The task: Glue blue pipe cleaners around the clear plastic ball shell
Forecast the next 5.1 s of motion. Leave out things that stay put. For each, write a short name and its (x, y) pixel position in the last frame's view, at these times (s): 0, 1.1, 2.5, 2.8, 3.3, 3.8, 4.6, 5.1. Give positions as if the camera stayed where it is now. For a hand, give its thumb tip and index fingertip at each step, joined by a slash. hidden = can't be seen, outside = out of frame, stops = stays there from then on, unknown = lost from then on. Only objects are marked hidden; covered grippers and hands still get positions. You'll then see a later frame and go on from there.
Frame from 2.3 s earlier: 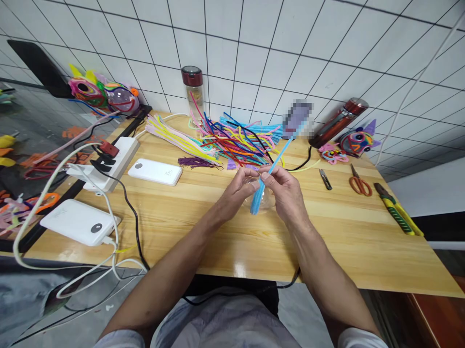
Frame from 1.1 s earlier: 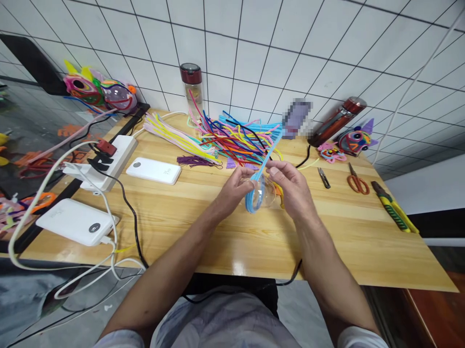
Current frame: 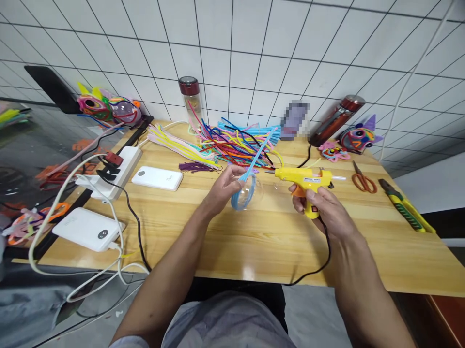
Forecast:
clear plastic ball shell: (247, 192) (249, 205) (251, 207) (250, 205) (247, 190) (251, 188) (254, 190) (255, 190)
blue pipe cleaner: (251, 168) (260, 184) (261, 185) (260, 184) (257, 167) (266, 172) (270, 176) (270, 176)
yellow hot glue gun: (305, 182) (296, 193) (297, 192) (300, 191) (288, 187) (277, 189) hidden hidden
left hand: (247, 181)/(245, 174) (252, 193)/(254, 189) (254, 194)/(254, 189) (253, 193)/(253, 187) (250, 186)/(245, 173) (255, 193)/(251, 175) (256, 197)/(256, 177) (261, 200)/(256, 176)
right hand: (303, 189)/(295, 192) (294, 203)/(293, 214) (294, 202)/(291, 211) (299, 201)/(293, 208) (282, 189)/(283, 197) (271, 184)/(272, 174) (263, 175)/(266, 174) (260, 176)/(264, 174)

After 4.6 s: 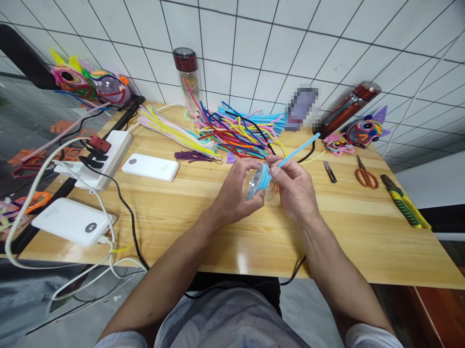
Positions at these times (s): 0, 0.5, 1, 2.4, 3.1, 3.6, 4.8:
blue pipe cleaner: (277, 168) (277, 169) (272, 173) (269, 175) (265, 180) stops
left hand: (260, 191)/(261, 169) (266, 195)/(262, 168) (265, 200)/(265, 171) (272, 195)/(262, 163) (269, 191)/(261, 168) (274, 191)/(266, 166) (273, 201)/(265, 169)

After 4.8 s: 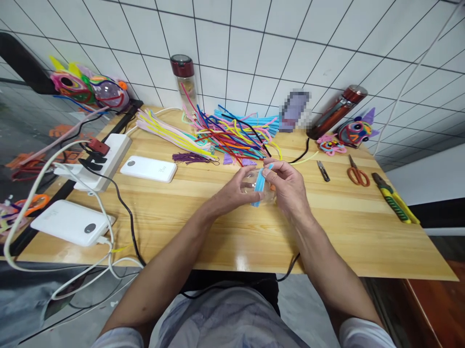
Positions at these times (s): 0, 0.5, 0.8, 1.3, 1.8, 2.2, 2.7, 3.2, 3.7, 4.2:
clear plastic ball shell: (258, 187) (255, 177) (251, 173) (243, 175) (247, 179) (249, 183) stops
blue pipe cleaner: (261, 182) (257, 171) (251, 166) (244, 168) (243, 170) (248, 175) (250, 177) stops
yellow hot glue gun: hidden (279, 184) (282, 182) (315, 174) (311, 180) (301, 189) (296, 191) (294, 192) (295, 192) (297, 189)
left hand: (267, 199)/(260, 168) (263, 183)/(252, 159) (257, 176)/(248, 154) (247, 179)/(245, 158) (245, 188)/(247, 160) (249, 192)/(251, 164) (251, 194)/(254, 166) stops
right hand: (260, 168)/(265, 169) (279, 199)/(288, 204) (282, 191)/(287, 194) (308, 182)/(295, 178) (312, 189)/(292, 189) (299, 198)/(282, 198) (293, 202)/(280, 202) (291, 203)/(280, 204) (290, 202)/(283, 205) (293, 200)/(285, 204)

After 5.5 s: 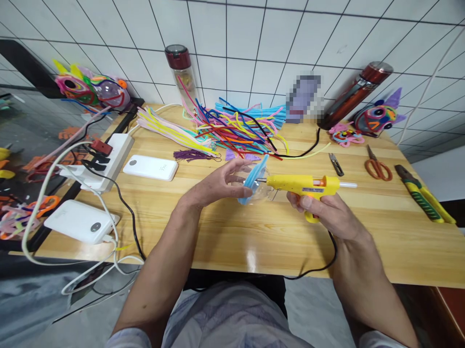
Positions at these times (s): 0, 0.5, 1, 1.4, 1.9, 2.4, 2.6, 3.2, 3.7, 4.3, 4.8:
clear plastic ball shell: (252, 184) (253, 183) (244, 172) (243, 169) (249, 174) (253, 178) (253, 178) (256, 180) (255, 185) stops
blue pipe cleaner: (254, 175) (254, 175) (249, 166) (250, 165) (259, 169) (262, 175) (261, 175) (262, 177) (258, 181) (256, 181) (254, 182)
yellow hot glue gun: (305, 186) (311, 182) (305, 169) (292, 176) (287, 187) stops
left hand: (253, 194)/(256, 165) (253, 195)/(256, 165) (252, 182)/(243, 157) (252, 181)/(242, 154) (258, 189)/(250, 158) (262, 193)/(254, 160) (263, 193)/(257, 161) (264, 200)/(260, 159) (262, 190)/(258, 166) (264, 187)/(258, 167) (262, 182)/(256, 167)
right hand: (299, 197)/(292, 202) (304, 191)/(291, 194) (305, 169)/(299, 174) (290, 179)/(293, 180) (278, 169)/(280, 161) (263, 165)/(269, 168) (262, 165)/(269, 168) (262, 165)/(269, 168) (259, 168)/(263, 168) (256, 169)/(262, 168) (256, 169)/(260, 163)

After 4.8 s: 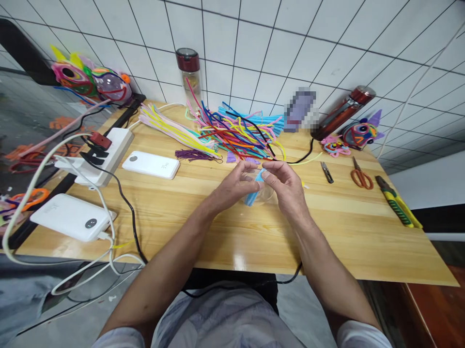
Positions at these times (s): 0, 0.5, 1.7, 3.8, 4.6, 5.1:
clear plastic ball shell: (256, 187) (261, 186) (270, 182) (259, 185) (263, 184) (263, 184)
blue pipe cleaner: (257, 184) (264, 185) (272, 183) (256, 181) (257, 181) (262, 180)
left hand: (266, 184)/(258, 170) (267, 196)/(266, 165) (266, 209)/(278, 161) (258, 176)/(259, 165) (258, 181)/(260, 158) (263, 186)/(261, 161)
right hand: (260, 171)/(263, 166) (269, 167)/(265, 165) (277, 163)/(276, 163) (267, 171)/(270, 163) (256, 186)/(259, 169) (262, 185)/(261, 167)

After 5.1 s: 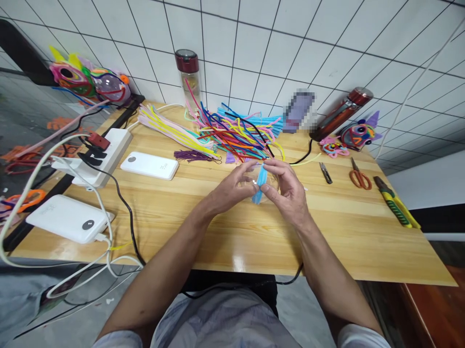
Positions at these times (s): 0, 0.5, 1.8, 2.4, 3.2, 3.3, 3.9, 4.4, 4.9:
blue pipe cleaner: (261, 181) (253, 184) (257, 178) (252, 181) (265, 185) (267, 185) (272, 180) (269, 184) (269, 185)
left hand: (261, 186)/(260, 162) (258, 176)/(257, 167) (259, 179)/(257, 162) (256, 176)/(251, 167) (267, 196)/(262, 170) (268, 206)/(265, 169) (268, 203)/(264, 166) (270, 212)/(267, 167) (265, 195)/(263, 168)
right hand: (260, 185)/(260, 168) (255, 189)/(254, 167) (256, 188)/(256, 168) (250, 195)/(251, 175) (268, 172)/(269, 174) (271, 170)/(272, 172) (278, 173)/(278, 169) (272, 171)/(274, 171) (273, 172)/(275, 173)

